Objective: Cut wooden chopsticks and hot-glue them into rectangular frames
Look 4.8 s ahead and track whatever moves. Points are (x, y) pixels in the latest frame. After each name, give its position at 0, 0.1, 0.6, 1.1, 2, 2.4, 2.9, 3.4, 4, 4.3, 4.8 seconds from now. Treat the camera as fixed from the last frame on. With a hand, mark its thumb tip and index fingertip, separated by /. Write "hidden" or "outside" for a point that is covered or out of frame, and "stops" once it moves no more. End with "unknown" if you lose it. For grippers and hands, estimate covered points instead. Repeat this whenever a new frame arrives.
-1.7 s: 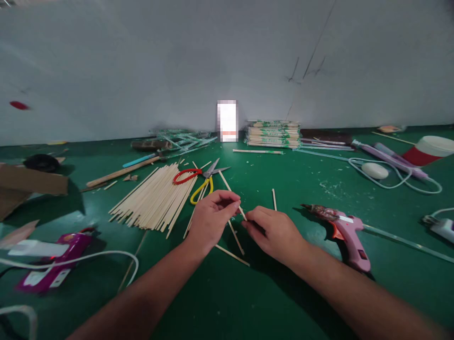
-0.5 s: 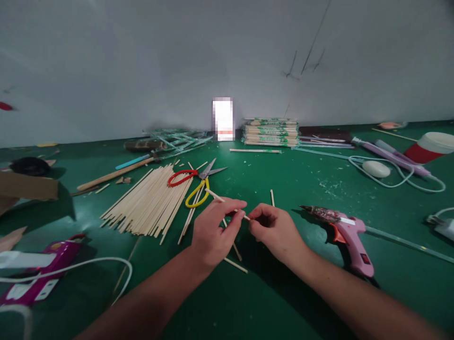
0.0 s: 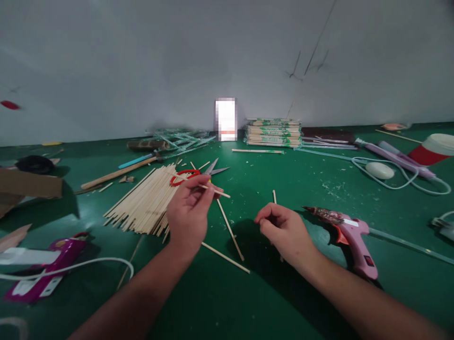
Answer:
wooden chopstick piece: (209, 188) (203, 187) (213, 198) (214, 208) (214, 211) (213, 213) (221, 205) (222, 206) (229, 208) (206, 193) (217, 198)
wooden chopstick piece: (231, 230) (231, 230) (231, 230) (231, 230) (227, 227) (218, 222) (228, 210) (228, 203) (231, 204) (208, 190) (222, 200)
wooden chopstick piece: (225, 257) (225, 257) (225, 256) (223, 272) (257, 205) (260, 206) (342, 183) stops
left hand: (215, 189)/(212, 180) (207, 183)/(204, 175) (215, 205)/(223, 209) (229, 214)/(223, 213) (233, 215)/(221, 217) (222, 213)/(220, 217) (229, 207)/(227, 204) (231, 203)/(227, 202) (237, 201)/(239, 203) (213, 183)/(217, 185) (227, 190)/(225, 195)
right hand: (261, 223)/(257, 223) (261, 222)/(256, 228) (248, 277)/(251, 270) (258, 268)/(253, 270) (275, 214)/(275, 215) (265, 217)/(267, 219) (251, 230)/(247, 230) (247, 244)/(246, 243) (252, 246)/(251, 241) (252, 253)/(248, 252) (243, 240)/(239, 239)

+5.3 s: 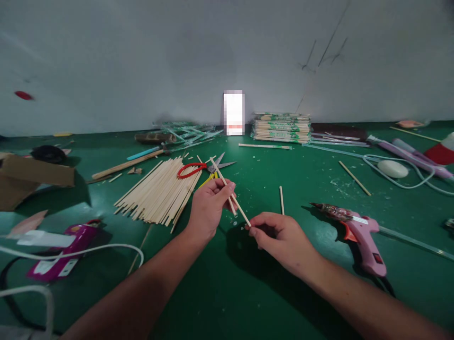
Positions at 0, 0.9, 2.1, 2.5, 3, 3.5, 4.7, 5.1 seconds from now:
wooden chopstick piece: (227, 191) (209, 186) (249, 210) (247, 208) (227, 205) stops
wooden chopstick piece: (231, 193) (212, 182) (256, 227) (260, 235) stops
wooden chopstick piece: (355, 178) (355, 178) (357, 172) (296, 177) (260, 188) (252, 198) hidden hidden
left hand: (236, 184)/(233, 186) (217, 175)/(218, 179) (253, 224)/(262, 225) (244, 217)/(251, 207) (226, 213)/(232, 202) (225, 212)/(230, 200) (227, 208)/(230, 206) (228, 208)/(230, 206)
right hand: (251, 231)/(246, 231) (228, 273)/(235, 227) (354, 171)/(361, 175) (298, 184)/(302, 183) (264, 190)/(264, 190) (262, 197)/(264, 197) (238, 180)/(235, 182) (236, 180)/(237, 181)

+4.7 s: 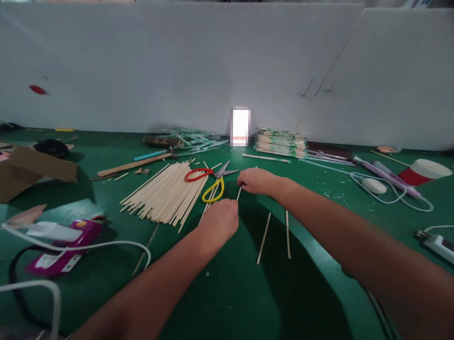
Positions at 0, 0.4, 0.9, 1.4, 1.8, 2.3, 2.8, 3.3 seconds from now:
pink hot glue gun: (348, 228) (348, 228) (348, 228) (348, 228) (348, 228) (348, 228) (350, 234) (332, 205)
left hand: (234, 211)/(235, 210) (234, 211)/(235, 210) (234, 210)/(234, 208) (235, 209)/(240, 200) (234, 214)/(237, 209) (235, 212)/(237, 210) (237, 212)/(238, 210) (233, 209)/(234, 204)
right hand: (244, 186)/(240, 188) (242, 186)/(241, 187) (247, 167)/(248, 167) (266, 228)/(265, 228) (263, 240)/(262, 242) (286, 243)/(296, 250) (345, 244)/(357, 257) (325, 224)/(324, 224)

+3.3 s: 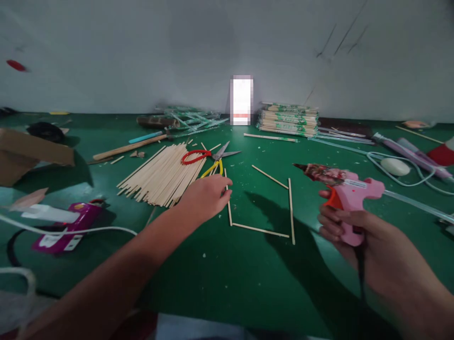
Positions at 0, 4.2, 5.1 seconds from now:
pink hot glue gun: (348, 191) (255, 226) (254, 225)
left hand: (231, 194)/(232, 188) (232, 207)/(234, 192) (232, 208)/(233, 191)
right hand: (333, 212)/(332, 211) (260, 244)/(265, 259) (260, 243)/(254, 240)

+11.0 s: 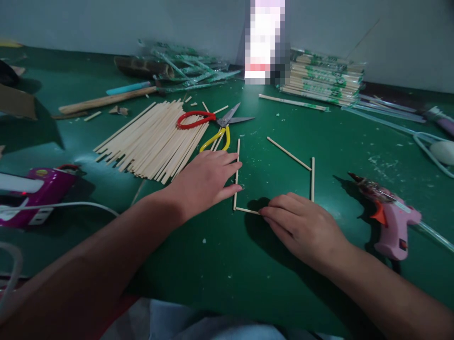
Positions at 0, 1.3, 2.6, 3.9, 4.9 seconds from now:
left hand: (241, 187)/(244, 167) (243, 187)/(246, 168) (231, 186)/(228, 188) (229, 205)/(226, 205) (241, 176)/(219, 189)
right hand: (270, 214)/(260, 213) (268, 216)/(258, 215) (266, 217)/(260, 213) (263, 217)/(258, 215) (337, 187)/(340, 195)

